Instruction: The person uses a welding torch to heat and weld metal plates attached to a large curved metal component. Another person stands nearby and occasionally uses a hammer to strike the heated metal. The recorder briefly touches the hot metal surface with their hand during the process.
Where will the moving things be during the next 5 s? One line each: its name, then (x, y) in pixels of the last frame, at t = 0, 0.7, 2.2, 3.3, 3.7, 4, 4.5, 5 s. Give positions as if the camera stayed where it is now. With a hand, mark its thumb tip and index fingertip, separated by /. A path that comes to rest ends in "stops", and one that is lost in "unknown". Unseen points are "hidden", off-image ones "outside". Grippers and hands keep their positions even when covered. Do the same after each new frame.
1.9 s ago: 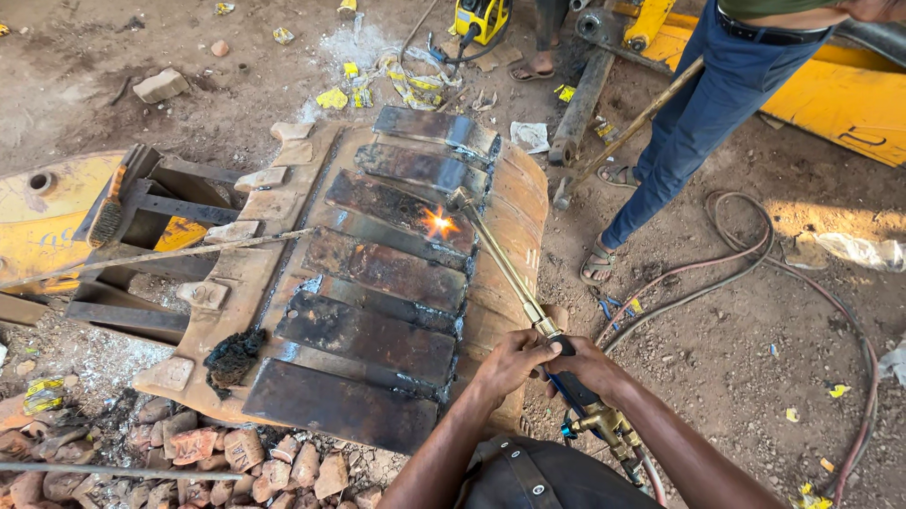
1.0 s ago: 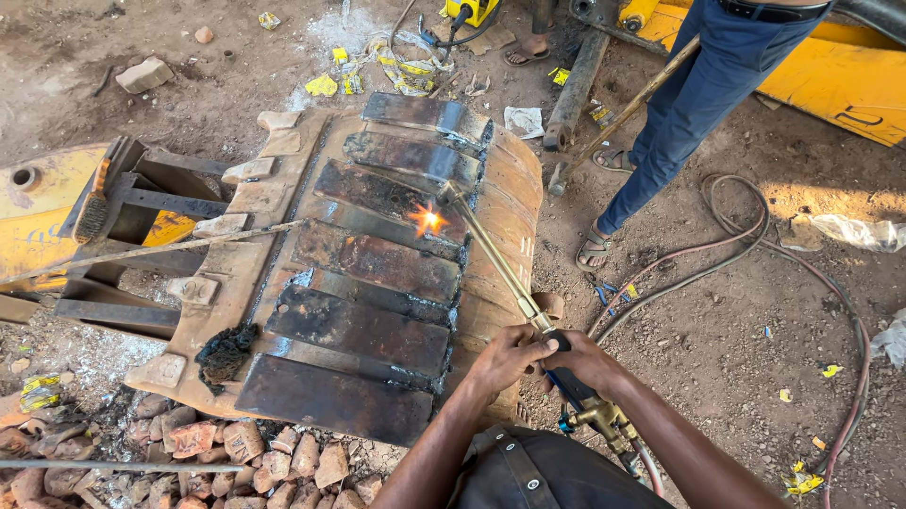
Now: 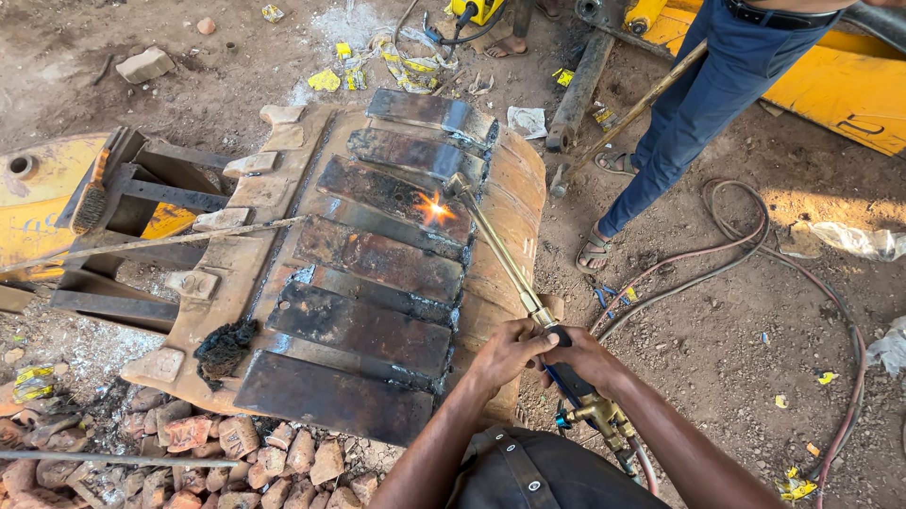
right hand: (542, 357)/(540, 353) (549, 369)/(547, 363) (549, 362)/(547, 359) (542, 335)/(541, 331) (541, 339)/(539, 334) (547, 354)/(544, 349) (551, 372)/(549, 363) (545, 346)/(544, 340)

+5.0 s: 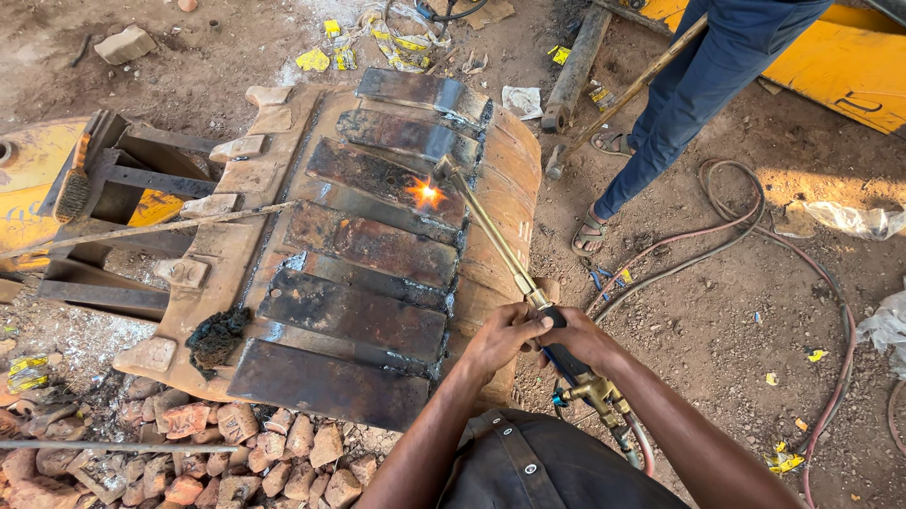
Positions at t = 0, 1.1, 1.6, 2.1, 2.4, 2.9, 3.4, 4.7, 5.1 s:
brass gas torch with black grip: (541, 303) (537, 311) (538, 324) (536, 305) (533, 292) (533, 294) (547, 288) (563, 294) (562, 292)
left hand: (549, 322)/(541, 331) (541, 324)/(534, 332) (541, 334)/(536, 343) (543, 323)/(533, 332) (541, 310)/(534, 319) (533, 312)/(528, 321) (560, 376)/(558, 372) (532, 438)/(527, 419) (469, 499)/(465, 492)
right hand: (537, 335)/(536, 328) (534, 346)/(532, 341) (537, 360)/(534, 353) (533, 338)/(533, 333) (530, 325)/(528, 320) (531, 325)/(527, 317) (549, 319)/(529, 306) (571, 322)/(543, 315) (568, 325)/(543, 315)

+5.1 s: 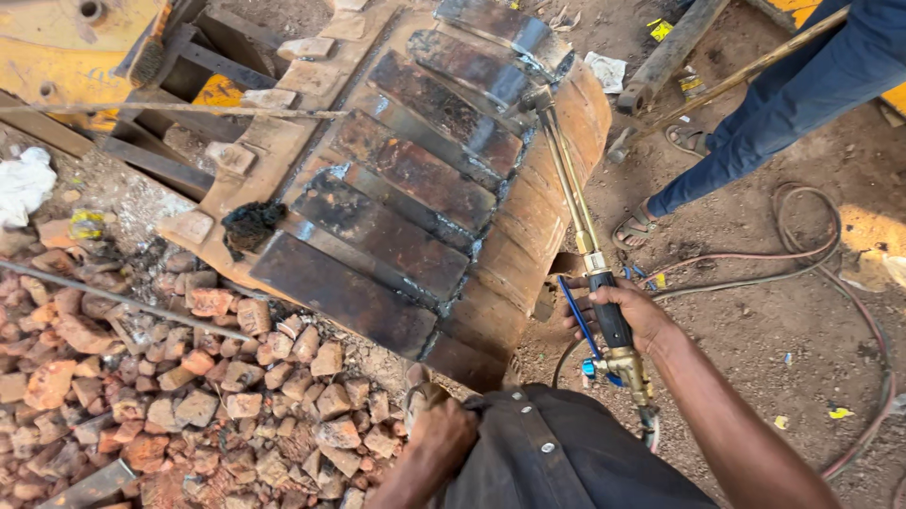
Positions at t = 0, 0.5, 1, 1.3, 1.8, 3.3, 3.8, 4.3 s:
brass gas torch with black grip: (597, 266) (593, 268) (593, 267) (587, 273) (584, 272) (597, 278) (589, 255) (628, 261)
large dark wad of cotton waste: (251, 226) (251, 226) (251, 226) (251, 226) (251, 226) (238, 219) (562, 283) (586, 311)
left hand: (454, 437)/(451, 430) (460, 414)/(446, 436) (452, 413)/(443, 409) (453, 430)/(446, 427) (451, 440)/(448, 436) (240, 204)/(239, 199) (558, 284)/(550, 278) (602, 318)/(592, 313)
right hand: (595, 300)/(571, 286) (591, 299)/(571, 285) (588, 298)/(569, 285) (585, 301)/(567, 290) (584, 302)/(563, 292) (575, 311)/(592, 297) (575, 303)/(570, 270) (614, 286)/(606, 280)

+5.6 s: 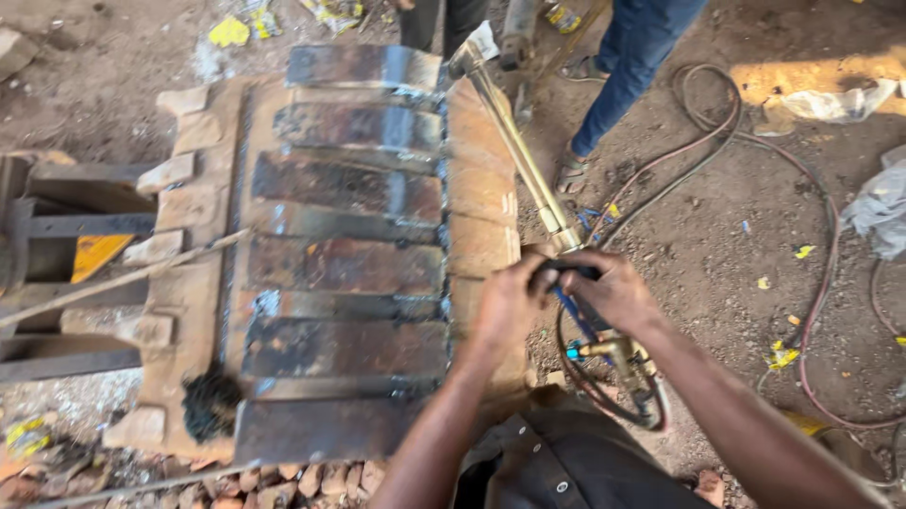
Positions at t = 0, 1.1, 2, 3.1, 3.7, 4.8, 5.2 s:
brass gas torch with black grip: (569, 245) (574, 242) (632, 244) (639, 242) (618, 227) (527, 235) (528, 238)
small dark tuft of cotton waste: (546, 276) (385, 140) (370, 112) (360, 114) (389, 124) stops
left hand: (551, 275)/(546, 257) (372, 138)/(368, 131) (390, 138)/(379, 135) (390, 148)/(374, 137) (381, 123)/(377, 117) (499, 439)/(488, 437) (435, 471)/(429, 463)
right hand: (564, 280)/(558, 267) (575, 274)/(585, 212) (629, 273)/(644, 222) (634, 272)/(650, 223) (618, 255)/(609, 237) (535, 239)/(524, 259) (538, 234)/(525, 259)

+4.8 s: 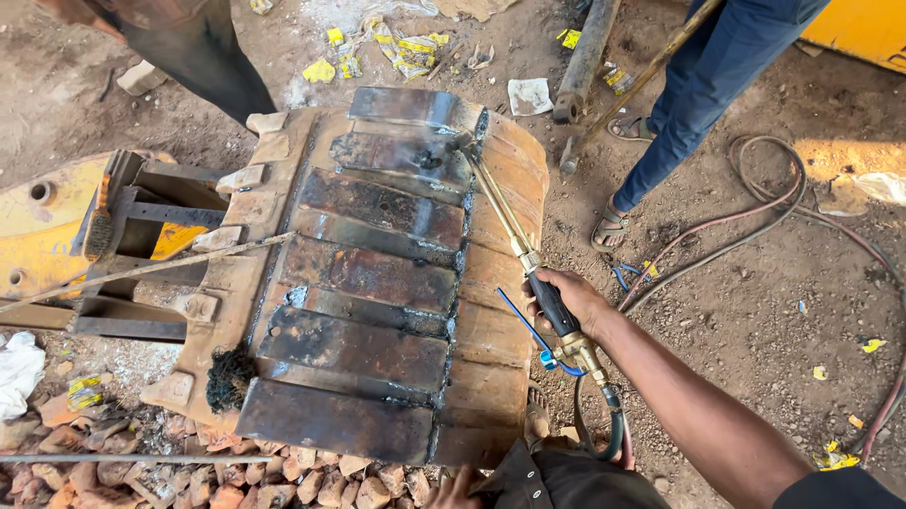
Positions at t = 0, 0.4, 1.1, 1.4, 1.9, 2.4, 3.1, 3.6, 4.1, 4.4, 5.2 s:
blue tape measure: hidden (425, 478) (274, 365) (537, 391) (541, 388) (539, 394) (521, 404) (521, 408) (523, 412) (512, 416) (531, 399)
left hand: (485, 461)/(475, 458) (414, 471)/(411, 464) (236, 352)/(270, 341) (529, 362)/(537, 357) (540, 360)/(555, 369) (538, 358)/(554, 379) (520, 360)/(538, 386) (523, 364)/(540, 390) (524, 368)/(541, 393) (514, 370)/(528, 390) (548, 366)/(535, 360)

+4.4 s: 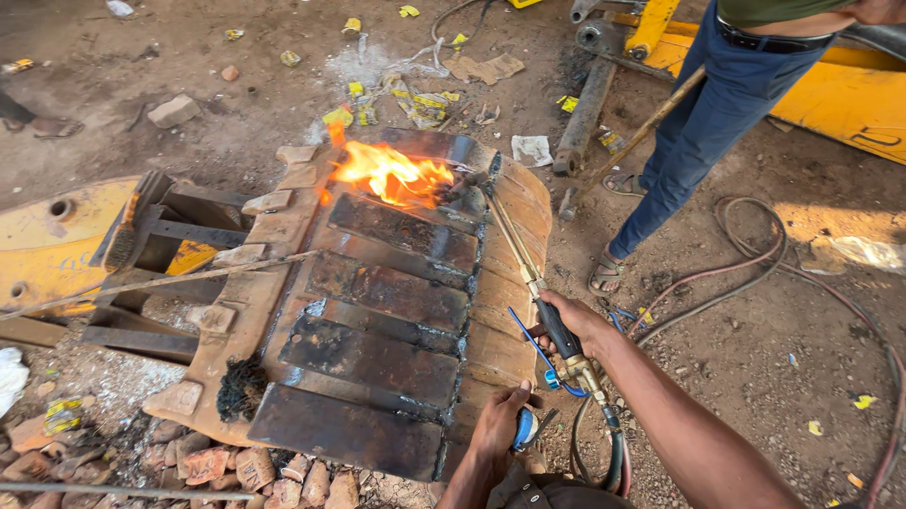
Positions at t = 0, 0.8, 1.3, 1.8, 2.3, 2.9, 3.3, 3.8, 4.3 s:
brass gas torch with black grip: (539, 294) (532, 294) (543, 296) (561, 285) (569, 308) (536, 374) (555, 351) (549, 331) (562, 323)
blue tape measure: (524, 428) (544, 408) (556, 408) (567, 410) (540, 438) outside (510, 483) (522, 454) (538, 455)
left hand: (526, 382)/(539, 404) (560, 375)/(548, 372) (573, 368)/(564, 378) (581, 365)/(562, 372) (549, 397)/(544, 409) (500, 482)/(493, 466) (526, 441)/(516, 433) (531, 413)/(522, 408) (550, 414)/(540, 409)
right hand: (543, 291)/(540, 318) (537, 291)/(529, 319) (547, 291)/(538, 318) (567, 285)/(555, 309) (562, 320)/(535, 339) (527, 380)/(503, 372) (544, 357)/(522, 353) (543, 333)/(518, 338) (556, 329)/(525, 334)

